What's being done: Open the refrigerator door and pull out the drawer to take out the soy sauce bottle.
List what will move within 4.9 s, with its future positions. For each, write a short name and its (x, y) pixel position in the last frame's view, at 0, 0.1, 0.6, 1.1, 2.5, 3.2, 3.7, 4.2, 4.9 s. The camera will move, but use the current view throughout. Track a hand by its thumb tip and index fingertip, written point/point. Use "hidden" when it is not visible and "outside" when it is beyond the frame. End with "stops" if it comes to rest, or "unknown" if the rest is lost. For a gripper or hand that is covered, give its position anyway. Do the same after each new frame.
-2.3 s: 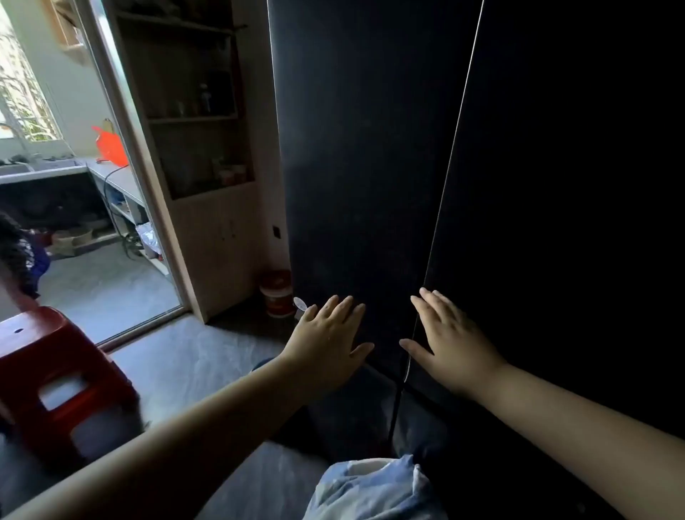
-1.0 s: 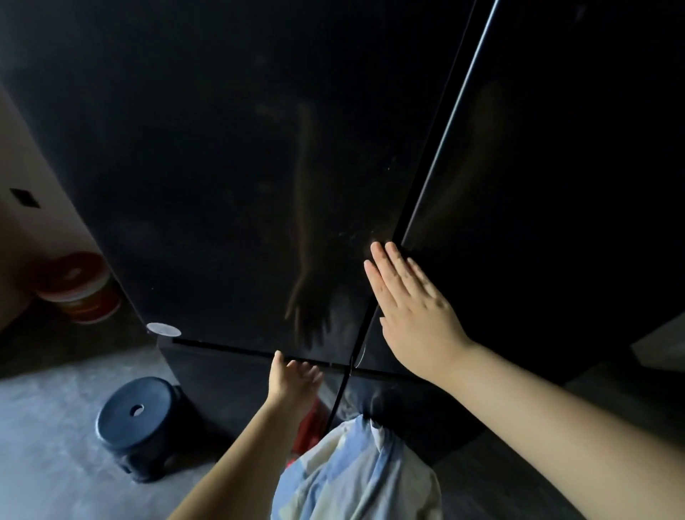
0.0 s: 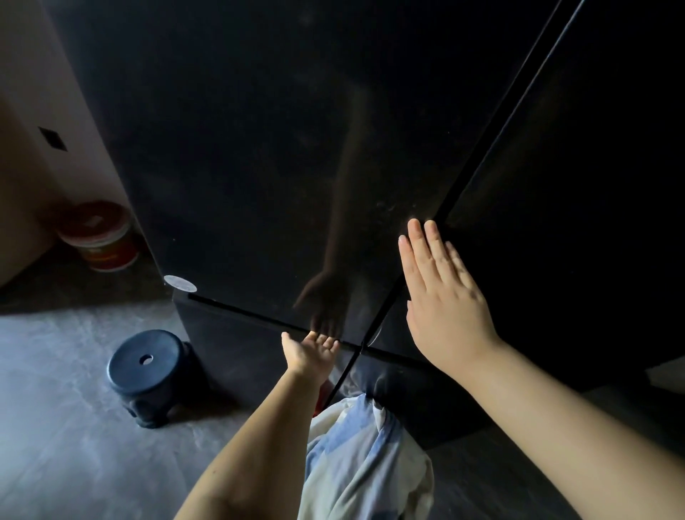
black refrigerator door: (284, 139) (288, 137) (288, 128) (209, 136) hidden outside outside outside (3, 87)
left hand: (290, 328)/(325, 328) (287, 332)/(324, 331) (256, 359)/(292, 373) (195, 399)/(169, 308) outside outside outside (84, 332)/(81, 306) (303, 178)/(305, 141)
right hand: (416, 291)/(413, 231) (416, 297)/(413, 236) (387, 380)/(394, 307) (317, 419)/(352, 344) outside outside (99, 346)/(104, 298) (127, 316)/(131, 277) (334, 189)/(355, 153)

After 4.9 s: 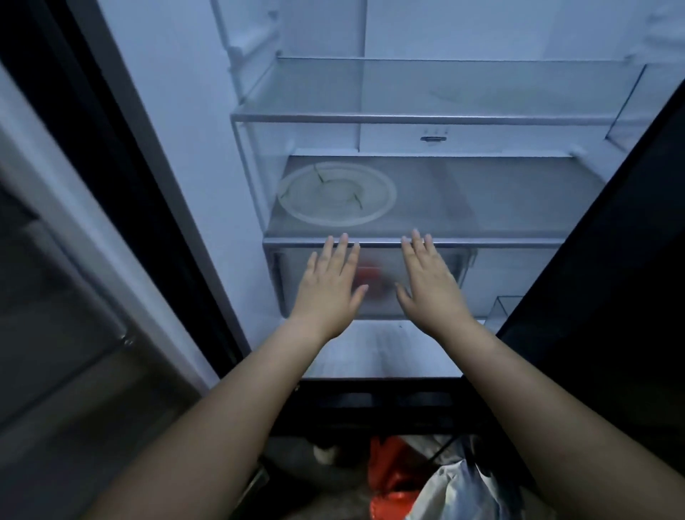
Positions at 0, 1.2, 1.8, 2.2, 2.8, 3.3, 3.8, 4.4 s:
clear plastic refrigerator drawer: (372, 279) (372, 287) (379, 321) (377, 336) stops
soy sauce bottle with red label: (366, 279) (366, 279) (366, 279) (366, 279) (366, 279) (366, 279) (366, 279) (371, 365)
left hand: (364, 280)/(352, 239) (287, 284)/(324, 276) (285, 351)/(325, 336) (279, 373)/(317, 355) (338, 323)/(343, 305) (363, 312)/(360, 305) (368, 345)/(373, 304) (354, 370)/(366, 330)
right hand: (398, 280)/(409, 236) (451, 281)/(420, 279) (480, 350)/(439, 341) (491, 372)/(442, 362) (450, 327)/(437, 327) (422, 315)/(436, 340) (420, 321)/(433, 344) (420, 320)/(430, 341)

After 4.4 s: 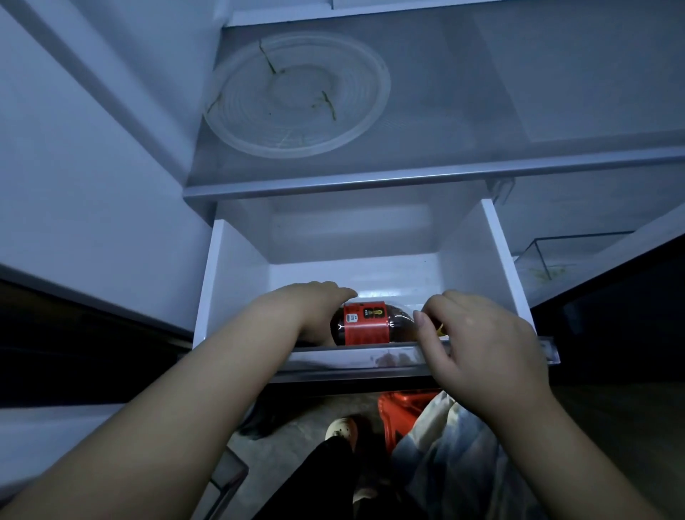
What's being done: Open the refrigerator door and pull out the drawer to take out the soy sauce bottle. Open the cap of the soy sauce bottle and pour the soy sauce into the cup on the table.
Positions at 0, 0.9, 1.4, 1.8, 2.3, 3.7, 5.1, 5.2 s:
soy sauce bottle with red label: (365, 324) (374, 312) (364, 273) (335, 254) (275, 410) hidden hidden hidden
yellow bottle cap: (440, 327) (442, 319) (436, 258) (478, 131) (331, 191) hidden hidden hidden
left hand: (341, 346)/(356, 289) (333, 339)/(322, 305) (318, 312)/(304, 273) (299, 345)/(254, 280) (324, 506)/(249, 429) unknown
right hand: (422, 310)/(436, 333) (420, 312)/(435, 336) (423, 306)/(444, 331) (431, 306)/(455, 336) (431, 353)/(429, 334) unknown

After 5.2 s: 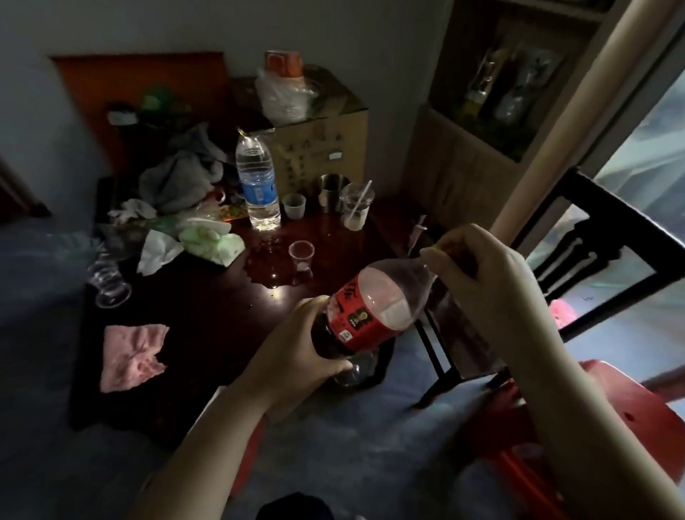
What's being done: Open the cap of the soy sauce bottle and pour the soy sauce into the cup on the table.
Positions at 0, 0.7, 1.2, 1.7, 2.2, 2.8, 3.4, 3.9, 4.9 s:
soy sauce bottle with red label: (369, 306) (296, 242) (287, 216) (281, 219) (279, 216) (278, 213) (272, 208) (264, 210) (264, 215)
yellow bottle cap: (447, 253) (332, 188) (321, 167) (309, 159) (317, 170) (313, 164) (311, 167) (297, 158) (295, 158)
left hand: (355, 366)/(342, 300) (292, 286)/(279, 242) (287, 257)/(280, 216) (273, 258)/(274, 220) (270, 248)/(258, 214) (269, 244)/(259, 211) (259, 238)/(252, 204) (251, 248)/(250, 206) (250, 251)/(249, 210)
right hand: (421, 254)/(434, 252) (320, 187)/(328, 184) (308, 160)/(315, 163) (301, 161)/(306, 164) (304, 163)/(313, 171) (300, 154)/(313, 163) (300, 152)/(312, 164) (294, 158)/(292, 151) (291, 160)/(292, 147)

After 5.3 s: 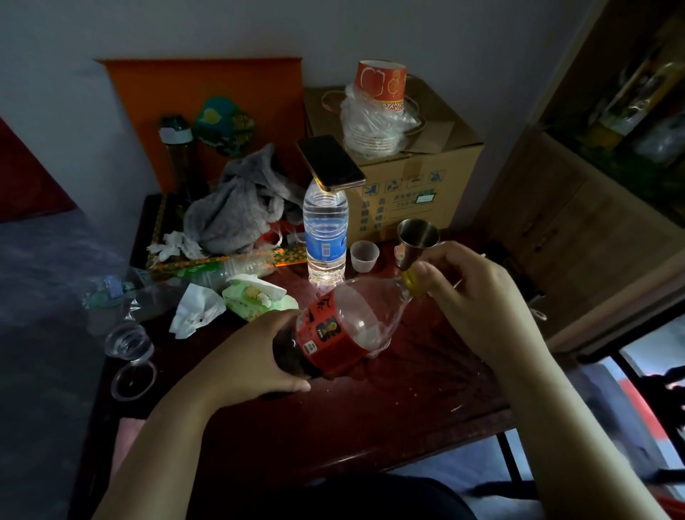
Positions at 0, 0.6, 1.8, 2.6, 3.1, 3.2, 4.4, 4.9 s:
soy sauce bottle with red label: (339, 328) (336, 331) (311, 334) stops
yellow bottle cap: (414, 282) (408, 286) (446, 307) (446, 329) (447, 334) (447, 334) (453, 338) (454, 339)
left hand: (315, 388)/(315, 310) (312, 391)/(314, 313) (281, 384)/(277, 318) (275, 385)/(265, 331) (276, 379)/(266, 329) (277, 379)/(266, 329) (278, 378)/(268, 333) (278, 378)/(267, 335)
right hand: (412, 264)/(413, 263) (406, 277)/(404, 269) (440, 313)/(436, 293) (440, 334)/(436, 317) (441, 340)/(438, 321) (441, 340)/(439, 323) (448, 344)/(444, 327) (446, 345)/(443, 327)

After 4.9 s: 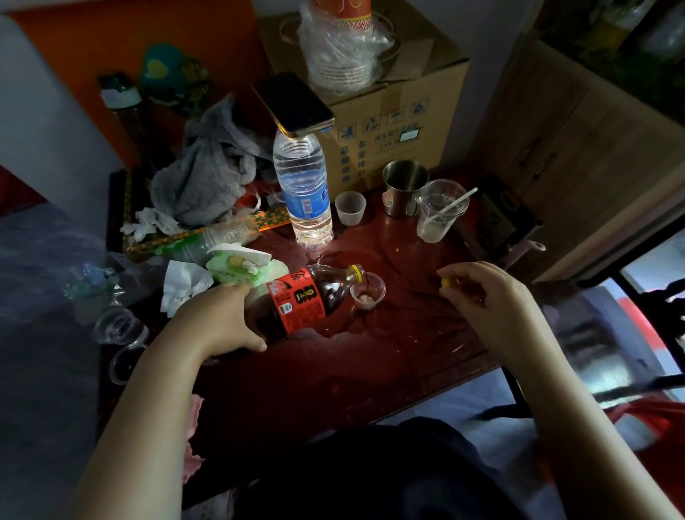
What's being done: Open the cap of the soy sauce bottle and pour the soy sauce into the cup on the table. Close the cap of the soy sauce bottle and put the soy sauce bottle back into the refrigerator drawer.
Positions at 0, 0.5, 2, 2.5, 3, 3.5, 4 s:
soy sauce bottle with red label: (300, 300) (288, 304) (311, 318) (366, 444) outside hidden hidden
yellow bottle cap: (446, 283) (440, 284) (374, 239) (426, 338) outside hidden hidden
left hand: (270, 345)/(253, 303) (261, 354)/(248, 303) (312, 387)/(278, 320) outside/(362, 499) outside unknown
right hand: (439, 290)/(434, 272) (433, 291)/(429, 273) (374, 252)/(363, 227) (438, 356)/(412, 334) outside unknown

